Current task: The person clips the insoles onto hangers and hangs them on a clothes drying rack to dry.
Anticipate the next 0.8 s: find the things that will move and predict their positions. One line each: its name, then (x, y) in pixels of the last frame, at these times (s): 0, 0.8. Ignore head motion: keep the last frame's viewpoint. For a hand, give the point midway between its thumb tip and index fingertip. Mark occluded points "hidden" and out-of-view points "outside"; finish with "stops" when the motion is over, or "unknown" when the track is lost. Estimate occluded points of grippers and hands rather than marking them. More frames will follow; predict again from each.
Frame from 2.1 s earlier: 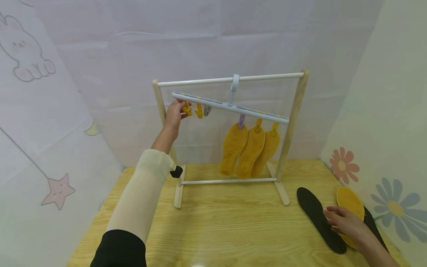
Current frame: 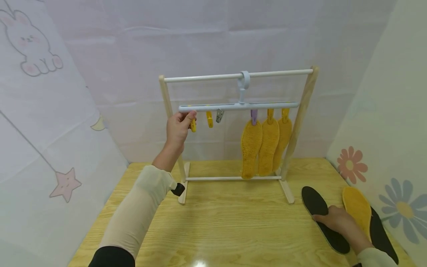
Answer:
black insole: (324, 219) (316, 211)
right hand: (327, 217) (318, 204)

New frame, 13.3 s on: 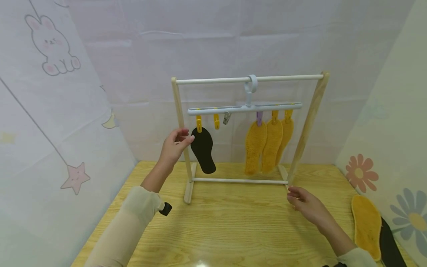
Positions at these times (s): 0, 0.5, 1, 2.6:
left hand: (195, 134) (198, 140) (205, 142) (218, 133)
right hand: (293, 194) (313, 198) (319, 202) (350, 205)

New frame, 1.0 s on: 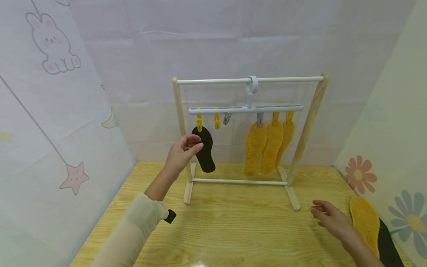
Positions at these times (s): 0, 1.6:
left hand: (205, 142) (217, 133)
right hand: (318, 205) (349, 209)

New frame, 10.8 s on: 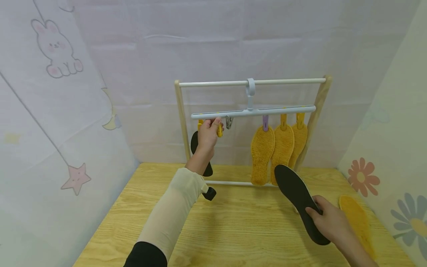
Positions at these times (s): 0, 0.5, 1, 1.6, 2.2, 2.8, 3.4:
black insole: (302, 203) (296, 201) (290, 199) (280, 196) (272, 193) (261, 189) (254, 185)
right hand: (313, 206) (307, 204) (299, 201) (289, 199) (282, 198) (271, 195) (264, 191)

